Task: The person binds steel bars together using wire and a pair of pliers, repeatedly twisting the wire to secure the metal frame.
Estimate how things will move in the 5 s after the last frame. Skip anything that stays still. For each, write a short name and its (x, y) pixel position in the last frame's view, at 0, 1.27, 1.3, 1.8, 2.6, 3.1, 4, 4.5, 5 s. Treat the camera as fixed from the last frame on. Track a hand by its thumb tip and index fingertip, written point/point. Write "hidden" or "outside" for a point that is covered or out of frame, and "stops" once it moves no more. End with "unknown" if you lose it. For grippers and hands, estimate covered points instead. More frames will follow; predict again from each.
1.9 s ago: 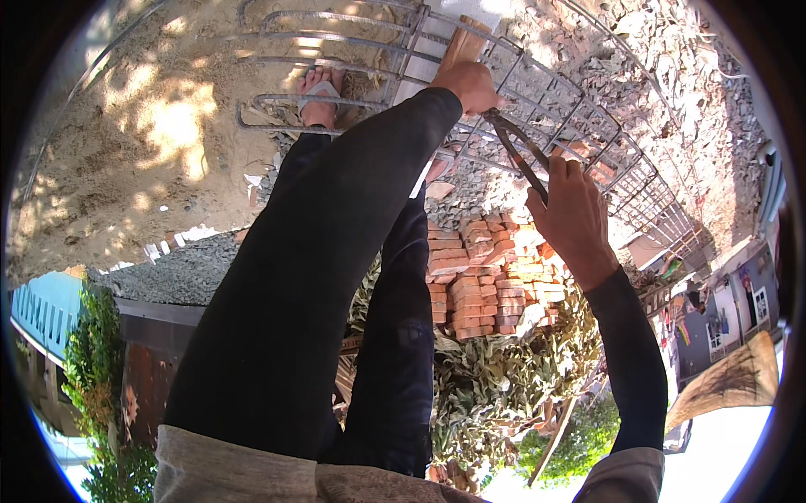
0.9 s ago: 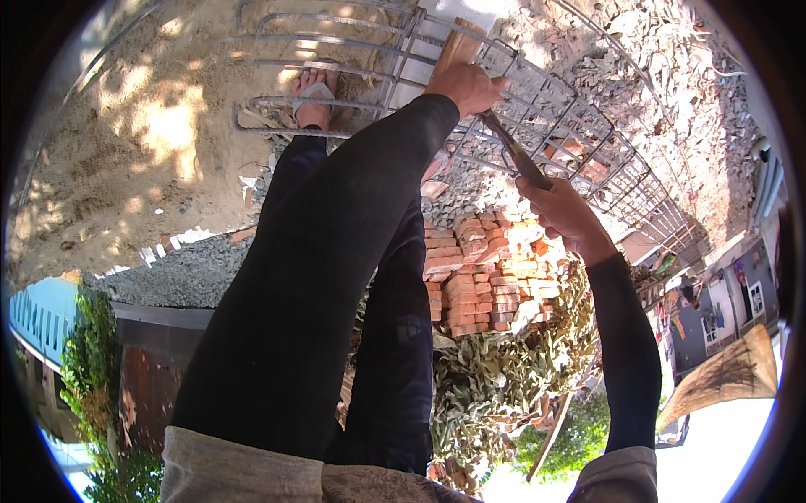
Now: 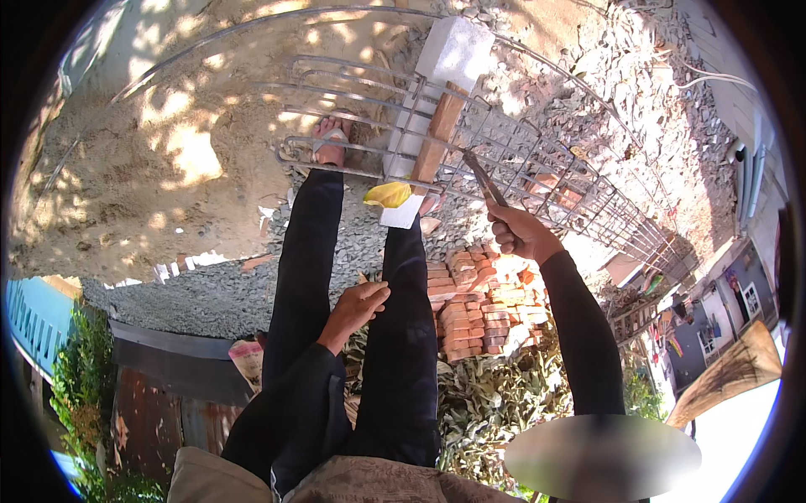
long dark metal pliers: (486, 185) (470, 197) (478, 196) (470, 254) (547, 218) stops
thin binding wire: hidden hidden hidden hidden hidden hidden (503, 215) (510, 154) (505, 162)
left hand: (385, 289)/(384, 288) (396, 265)/(391, 263) (395, 261)/(391, 259) (478, 263)/(478, 266) (480, 265)/(471, 259) (475, 267)/(478, 261) (502, 215)/(497, 206) (512, 163)/(493, 157) (507, 161)/(492, 158)
right hand: (492, 201)/(492, 222) (471, 220)/(468, 226) (471, 222)/(469, 225) (471, 274)/(465, 258) (556, 218)/(562, 217) (502, 236)/(495, 224) (518, 227)/(513, 219) (526, 163)/(524, 166) (507, 168)/(502, 169)

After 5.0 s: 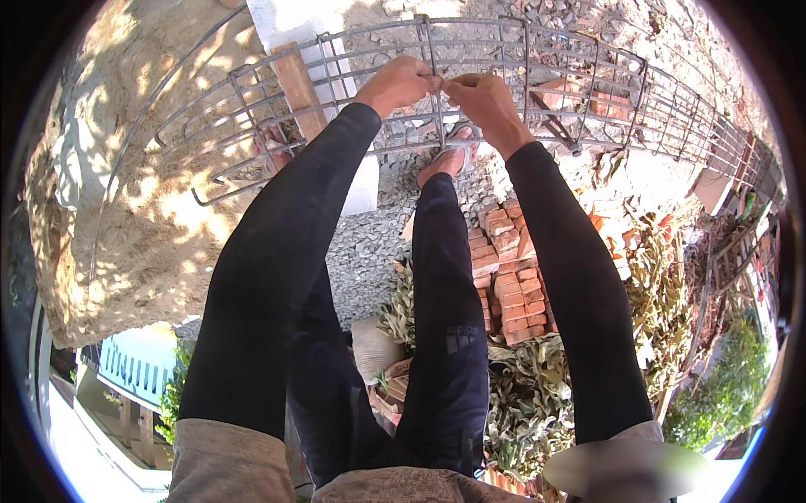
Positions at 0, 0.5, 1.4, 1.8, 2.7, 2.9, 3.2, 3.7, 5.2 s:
long dark metal pliers: (555, 132) (555, 132) (555, 132) (555, 132) (555, 132) (555, 132) (555, 132) (555, 132) (511, 110)
thin binding wire: (442, 83) (444, 88) (436, 90) (436, 89) (430, 98) (444, 124) (439, 90) stops
left hand: (442, 81)/(426, 87) (446, 82)/(431, 88) (452, 77)/(428, 83) (449, 79)/(423, 87) (424, 99)/(423, 95) (448, 144)/(451, 137) (425, 94)/(422, 77) (430, 94)/(437, 87) (439, 93)/(437, 85)
right hand: (443, 90)/(447, 94) (448, 96)/(448, 106) (418, 137)/(429, 100) (410, 110)/(417, 91) (437, 89)/(418, 94) (443, 90)/(442, 103) (457, 99)/(453, 107) (456, 95)/(446, 101) (529, 144)/(526, 112)

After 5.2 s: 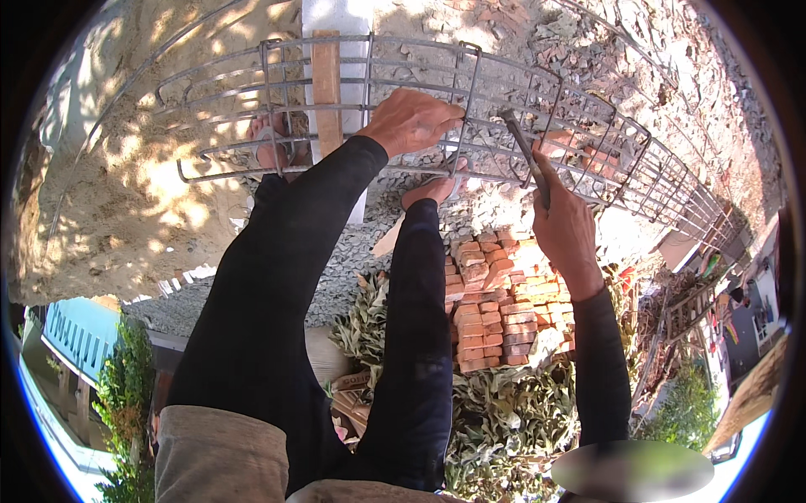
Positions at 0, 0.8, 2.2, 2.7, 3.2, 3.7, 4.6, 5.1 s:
long dark metal pliers: (528, 157) (509, 147) (509, 133) (511, 151) (497, 158) (506, 164) (505, 133) (492, 232)
thin binding wire: (463, 119) (477, 118) (477, 121) (476, 121) (476, 123) (478, 121) (462, 117) (454, 185)
left hand: (459, 122)/(457, 114) (463, 127)/(465, 122) (464, 126)/(462, 122) (464, 124)/(460, 120) (465, 126)/(461, 122) (468, 125)/(464, 120) (455, 124)/(459, 108) (461, 206)/(448, 188)
right hand: (536, 192)/(538, 161) (548, 170)/(529, 136) (556, 161)/(556, 124) (547, 194)/(561, 164) (523, 182)/(532, 216) (527, 206)/(533, 203) (561, 146)/(561, 114) (476, 250)/(473, 263)

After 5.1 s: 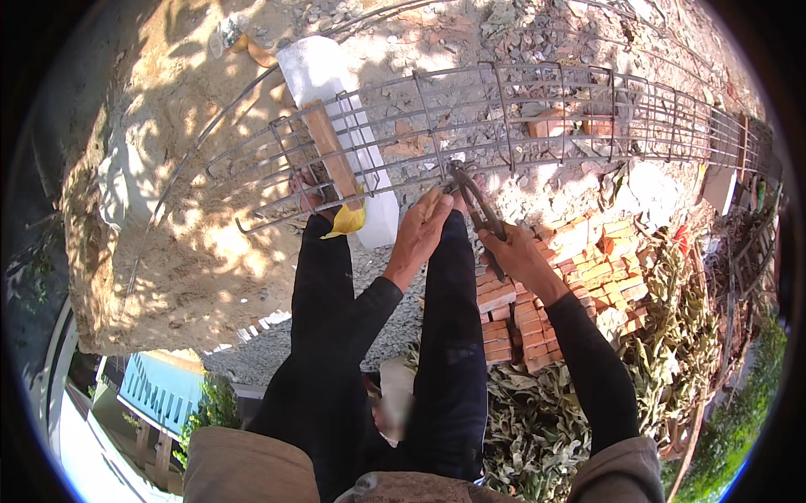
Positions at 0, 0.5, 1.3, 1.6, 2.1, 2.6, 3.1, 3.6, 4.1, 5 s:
long dark metal pliers: (479, 209) (508, 291) (626, 164) (591, 149) stops
thin binding wire: (446, 184) (449, 234) (485, 240) (486, 232) (508, 238) (510, 294) (522, 292) (521, 108) (502, 120) (501, 125)
left hand: (452, 198)/(446, 189) (432, 230)/(437, 249) (475, 272)/(479, 259) (487, 260)/(482, 245) (482, 236)/(486, 235) (498, 286)/(500, 297) (511, 292)/(504, 293) (495, 129)/(482, 118) (501, 130)/(496, 133) (505, 114)/(492, 130)
right hand: (482, 233)/(486, 246) (537, 301)/(525, 276) (631, 157)/(627, 155) (593, 169)/(593, 170) (544, 240)/(538, 237) (536, 293)/(529, 280) (544, 299)/(536, 286) (556, 109)/(558, 111) (514, 116)/(518, 116) (507, 130)/(511, 134)

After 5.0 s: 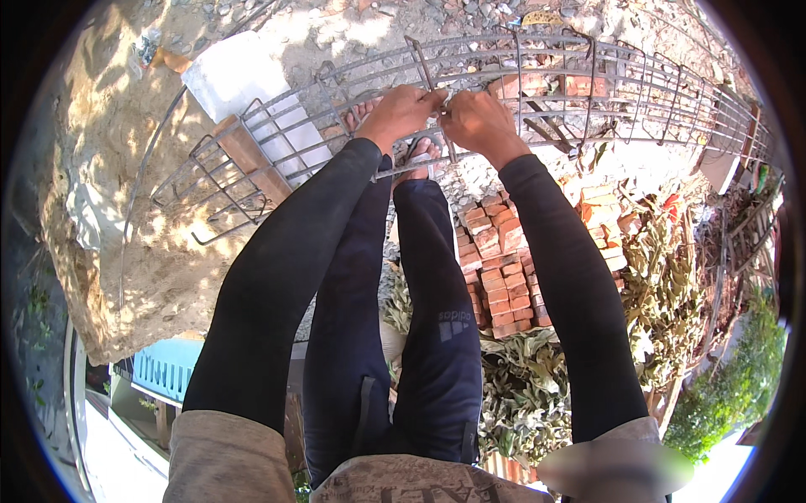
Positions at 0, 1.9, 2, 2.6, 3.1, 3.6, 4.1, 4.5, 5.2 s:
long dark metal pliers: (550, 136) (550, 136) (550, 136) (550, 136) (550, 136) (550, 136) (589, 174) (519, 161) (496, 133)
thin binding wire: (442, 108) (430, 129) (429, 128) (451, 108) (446, 112) (432, 112) (432, 101) (445, 102) (465, 103)
left hand: (444, 96)/(433, 111) (436, 137)/(425, 142) (441, 142)/(433, 147) (433, 123)/(430, 103) (434, 114)/(436, 109) (431, 115)/(430, 107) (432, 99)/(424, 112) (442, 106)/(438, 113) (460, 107)/(449, 108)
right hand: (447, 116)/(455, 117) (445, 115)/(435, 124) (441, 112)/(438, 124) (467, 113)/(465, 110) (456, 112)/(465, 115) (563, 143)/(588, 132) (598, 180)/(608, 165) (520, 176)/(514, 150) (539, 144)/(498, 113)

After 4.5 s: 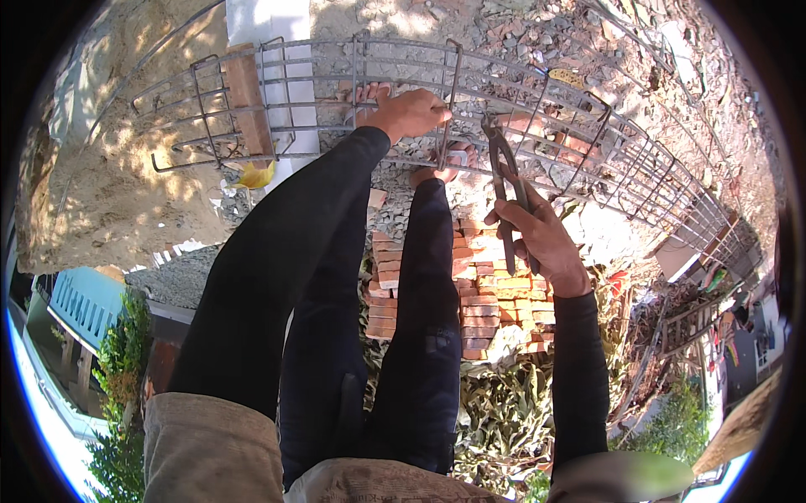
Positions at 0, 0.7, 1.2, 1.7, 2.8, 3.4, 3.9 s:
long dark metal pliers: (508, 186) (496, 155) (496, 171) (502, 159) (491, 164) (489, 171) (492, 176)
thin binding wire: (451, 113) (469, 121) stops
left hand: (448, 115)/(439, 121) (464, 123)/(451, 120) (455, 126)/(449, 126) (451, 128)/(454, 127) (446, 127)/(455, 125) (452, 127)/(460, 127) (453, 128)/(458, 125)
right hand: (504, 200)/(503, 177) (529, 178)/(501, 139) (491, 175)/(495, 174) (510, 179)/(516, 195) (509, 201)/(521, 165) (484, 202)/(502, 193) (497, 184)/(493, 208)

